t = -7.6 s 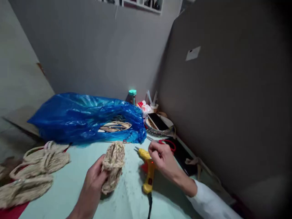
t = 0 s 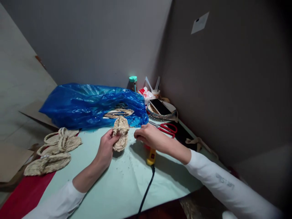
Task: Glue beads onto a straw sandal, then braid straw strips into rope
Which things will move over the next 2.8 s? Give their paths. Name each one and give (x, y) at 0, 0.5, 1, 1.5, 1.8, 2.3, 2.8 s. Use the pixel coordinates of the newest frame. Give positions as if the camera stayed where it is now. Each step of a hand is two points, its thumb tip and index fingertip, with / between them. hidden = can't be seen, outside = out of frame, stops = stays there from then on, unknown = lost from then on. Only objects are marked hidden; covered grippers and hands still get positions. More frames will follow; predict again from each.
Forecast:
woven straw sandal: (120, 133) (116, 139) (117, 138) (116, 137) (116, 138) (116, 139) hidden
yellow hot glue gun: (151, 156) (151, 156) (151, 156) (151, 156) (151, 156) (154, 143) (155, 148)
left hand: (123, 132)/(122, 129) (118, 137)/(118, 135) (119, 135)/(120, 132) (119, 137)/(118, 132) stops
right hand: (138, 137)/(138, 141) (135, 140)/(136, 145) (139, 133)/(137, 137) (148, 135)/(152, 138) (147, 152)/(154, 146) (150, 150)/(154, 148) (149, 150)/(153, 148)

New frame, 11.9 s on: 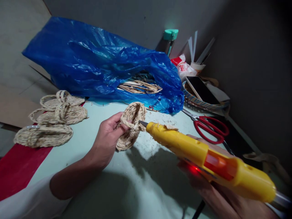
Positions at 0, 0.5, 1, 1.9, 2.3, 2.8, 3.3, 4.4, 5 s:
woven straw sandal: (130, 126) (131, 126) (131, 126) (131, 126) (131, 125) (131, 126) (125, 122) (130, 127) (133, 129)
yellow hot glue gun: hidden hidden (201, 144) (194, 144) (195, 144) (195, 142) (212, 129) (184, 152) (184, 152)
left hand: (134, 124)/(135, 115) (134, 124)/(136, 116) (133, 123)/(134, 117) (134, 124)/(135, 116) (134, 124)/(135, 116) (133, 123)/(134, 116) (129, 117)/(128, 112) (133, 124)/(132, 116) (134, 126)/(136, 120)

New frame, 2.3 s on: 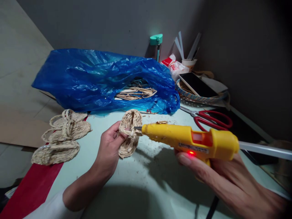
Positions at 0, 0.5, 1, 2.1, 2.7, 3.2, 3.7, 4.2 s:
woven straw sandal: (130, 133) (129, 133) (124, 130) (128, 135) (132, 136) (135, 140) (137, 142) (137, 142)
yellow hot glue gun: (192, 142) (191, 140) (202, 126) (183, 152) stops
small clear bead: hidden hidden hidden hidden (167, 117) (146, 148) (146, 143) (144, 145)
left hand: (132, 131)/(132, 123) (131, 130)/(132, 123) (126, 125)/(125, 120) (131, 131)/(130, 124) (132, 133)/(133, 126) (135, 137)/(138, 131) (137, 138)/(140, 131) (136, 138)/(141, 131)
right hand: (183, 165)/(174, 148) (181, 159)/(174, 158) (207, 118)/(190, 140) (177, 130)/(177, 132) (170, 121)/(168, 121) (155, 153)/(150, 153) (155, 148)/(149, 149) (155, 149)/(145, 149)

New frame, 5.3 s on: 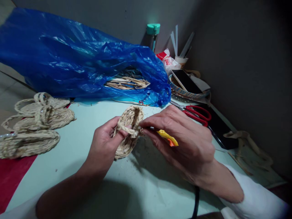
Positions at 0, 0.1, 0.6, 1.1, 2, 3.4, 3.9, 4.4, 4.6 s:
small clear bead: (140, 129) (141, 128) (126, 120) (126, 120) (129, 121) hidden hidden hidden hidden
small clear bead: hidden hidden hidden hidden (158, 112) (145, 129) (145, 132) (142, 132) (142, 132)
left hand: (130, 129)/(132, 122) (130, 128)/(133, 122) (129, 127)/(129, 115) (128, 126)/(127, 114) (130, 126)/(129, 116) (135, 129)/(134, 121) stops
right hand: (149, 133)/(141, 129) (149, 132)/(143, 125) (167, 122)/(166, 125) (166, 128)/(168, 133) (163, 114)/(159, 114) (158, 135)/(146, 134) (152, 137)/(142, 136) (151, 137)/(142, 133) (153, 138)/(144, 133)

